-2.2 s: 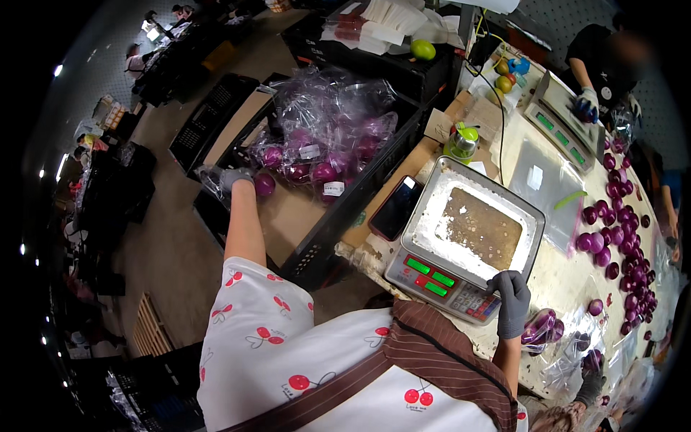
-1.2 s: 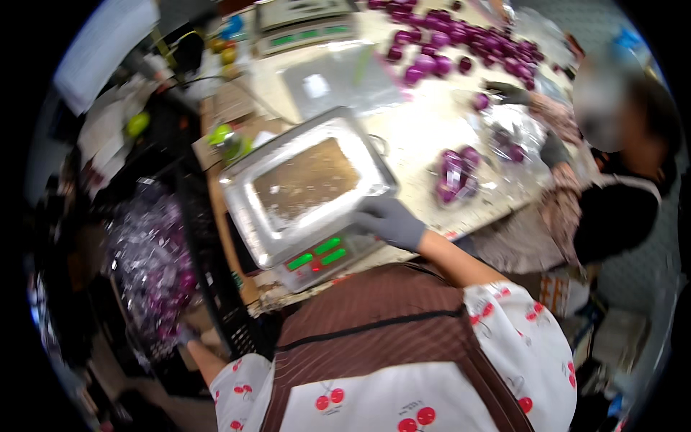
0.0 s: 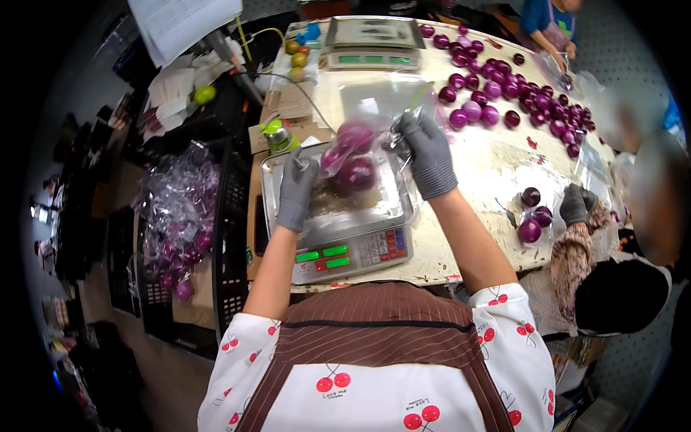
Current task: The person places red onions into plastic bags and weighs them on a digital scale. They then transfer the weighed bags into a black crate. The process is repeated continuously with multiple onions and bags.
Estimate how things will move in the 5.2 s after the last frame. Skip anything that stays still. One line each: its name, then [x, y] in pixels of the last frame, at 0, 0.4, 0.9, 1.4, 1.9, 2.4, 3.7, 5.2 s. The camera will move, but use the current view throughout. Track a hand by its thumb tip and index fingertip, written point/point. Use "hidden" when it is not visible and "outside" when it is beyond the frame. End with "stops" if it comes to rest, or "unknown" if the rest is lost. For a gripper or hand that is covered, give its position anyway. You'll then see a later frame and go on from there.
clear bag of red onions: [352, 157] [338, 182] [338, 182] [330, 206] [329, 194] [316, 195] [293, 174] [196, 286]
left hand: [316, 166]/[299, 146] [212, 219]/[209, 214] [306, 189]/[300, 165] [287, 234]/[289, 229] [302, 228]/[297, 199] [295, 210]/[278, 201] [235, 149]/[242, 149] [216, 291]/[217, 292]
right hand: [408, 113]/[397, 122] [526, 162]/[516, 164] [410, 207]/[421, 174] [368, 265]/[365, 259] [349, 200]/[347, 176] [331, 208]/[327, 174] [347, 85]/[342, 96] [407, 173]/[402, 177]

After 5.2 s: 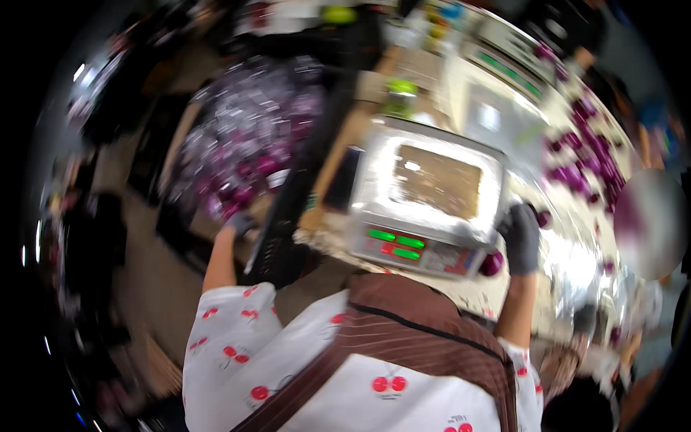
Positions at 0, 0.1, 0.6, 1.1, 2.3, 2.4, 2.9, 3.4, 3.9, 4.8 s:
clear bag of red onions: [229, 201] [218, 194] [243, 176] hidden hidden hidden hidden hidden hidden hidden
clear bag of red onions: [541, 218] [541, 218] [541, 218] [566, 226] [447, 190] [449, 187] [463, 198] [440, 180] [456, 170] [441, 177]
left hand: [249, 215]/[249, 216] [240, 215]/[240, 210] [243, 151]/[240, 148] [397, 167]/[400, 162] [394, 192]/[395, 178] [440, 240]/[437, 195] [444, 219]/[442, 200] [412, 158]/[415, 149] [395, 132]/[401, 117] [396, 142]/[403, 131]
right hand: [517, 209]/[509, 209] [530, 211]/[523, 210] [551, 247]/[572, 264] [586, 194]/[578, 193] [473, 251]/[505, 209] [472, 224]/[494, 187] [479, 263]/[481, 253] [443, 229]/[447, 205] [524, 156]/[525, 157] [477, 160]/[478, 155]

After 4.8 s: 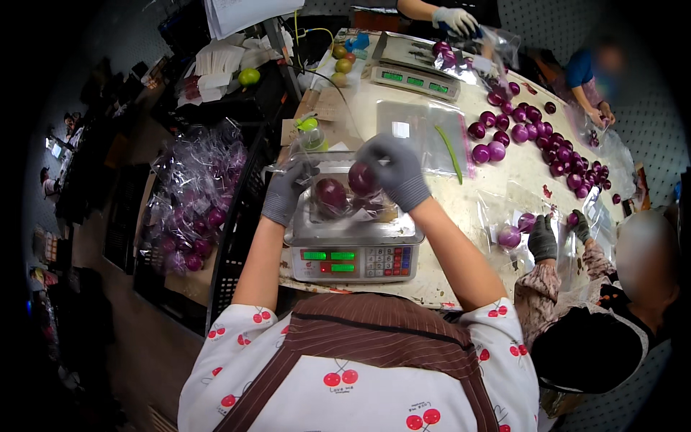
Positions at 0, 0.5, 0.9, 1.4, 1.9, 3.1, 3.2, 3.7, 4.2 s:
clear bag of red onions: [348, 189] [347, 190] [342, 184] [337, 193] [190, 226] hidden hidden hidden hidden
clear bag of red onions: [514, 230] [514, 230] [514, 230] [514, 230] [514, 230] [514, 230] [514, 230] [473, 199] [347, 189]
left hand: [306, 171]/[311, 161] [293, 152]/[302, 160] [298, 138]/[301, 148] [355, 176]/[348, 157] [156, 203]/[150, 196] [174, 200]/[166, 194] [188, 192]/[182, 186] [313, 200]/[311, 191] [272, 203]/[269, 192]
right hand: [361, 162]/[361, 158] [409, 133]/[409, 135] [432, 149]/[426, 153] [370, 158]/[366, 155] [407, 174]/[402, 179] [459, 243]/[489, 234] [480, 232]/[515, 221] [476, 171]/[475, 175] [491, 178]/[491, 173]

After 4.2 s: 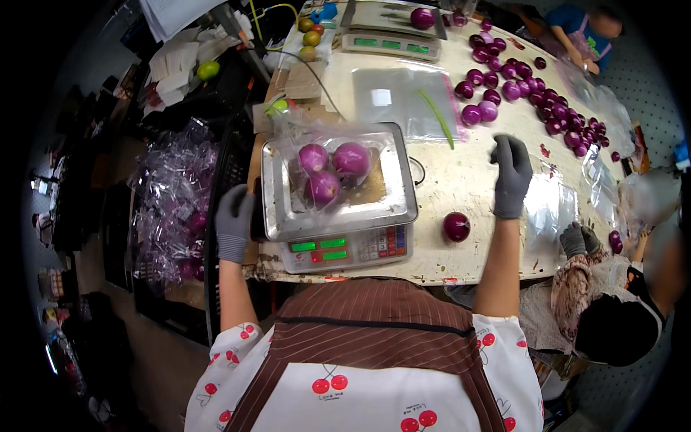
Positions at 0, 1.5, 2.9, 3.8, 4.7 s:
clear bag of red onions: [329, 171] [309, 210] [194, 236] hidden hidden
left hand: [252, 198]/[246, 186] [301, 190]/[273, 170] [206, 226]/[195, 225] [183, 238]/[192, 236] [350, 169]/[353, 161]
right hand: [489, 146]/[488, 141] [310, 149]/[299, 148] [320, 227]/[319, 224] [376, 209]/[373, 207] [444, 134]/[446, 129]

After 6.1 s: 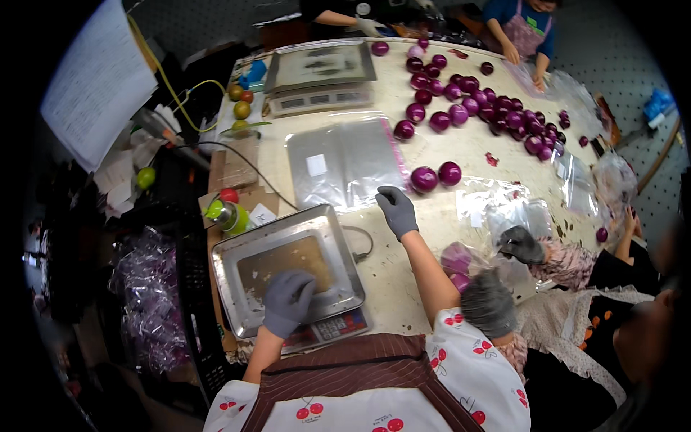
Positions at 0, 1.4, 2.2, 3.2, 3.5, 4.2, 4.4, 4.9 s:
empty clear plastic bag with label: [345, 164] [287, 207] [294, 244] [248, 240] [255, 241] [334, 239] [339, 258] [294, 274]
left hand: [311, 284]/[312, 281] [274, 253]/[277, 247] [288, 277]/[292, 274] [256, 269]/[253, 264] [242, 265]/[240, 263] [321, 329]/[323, 325] [339, 349]/[346, 348] [337, 318]/[335, 314]
right hand: [374, 197]/[378, 190] [348, 251]/[353, 240] [301, 291]/[293, 287] [304, 296]/[302, 296] [321, 297]/[326, 287] [285, 290]/[275, 268] [271, 269]/[280, 225] [278, 301]/[269, 272]

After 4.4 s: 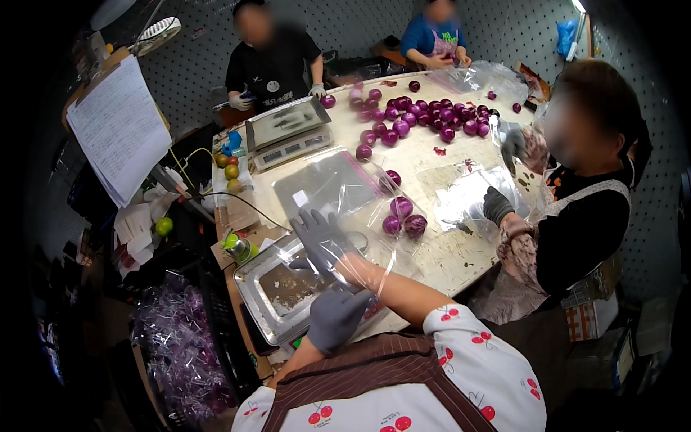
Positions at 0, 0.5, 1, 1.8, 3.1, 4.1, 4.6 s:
empty clear plastic bag with label: [340, 238] [310, 266] [312, 262] [322, 254] [326, 257] [304, 266] [292, 259]
left hand: [363, 304]/[368, 295] [354, 281]/[350, 274] [347, 280]/[348, 263] [356, 279]/[363, 263] [374, 286]/[380, 271] [307, 264]/[305, 256] [300, 272]/[296, 264]
right hand: [290, 262]/[290, 224] [301, 298]/[288, 270] [301, 282]/[291, 253] [306, 251]/[301, 234] [307, 266]/[302, 257] [368, 199]/[369, 195] [364, 165]/[359, 147]

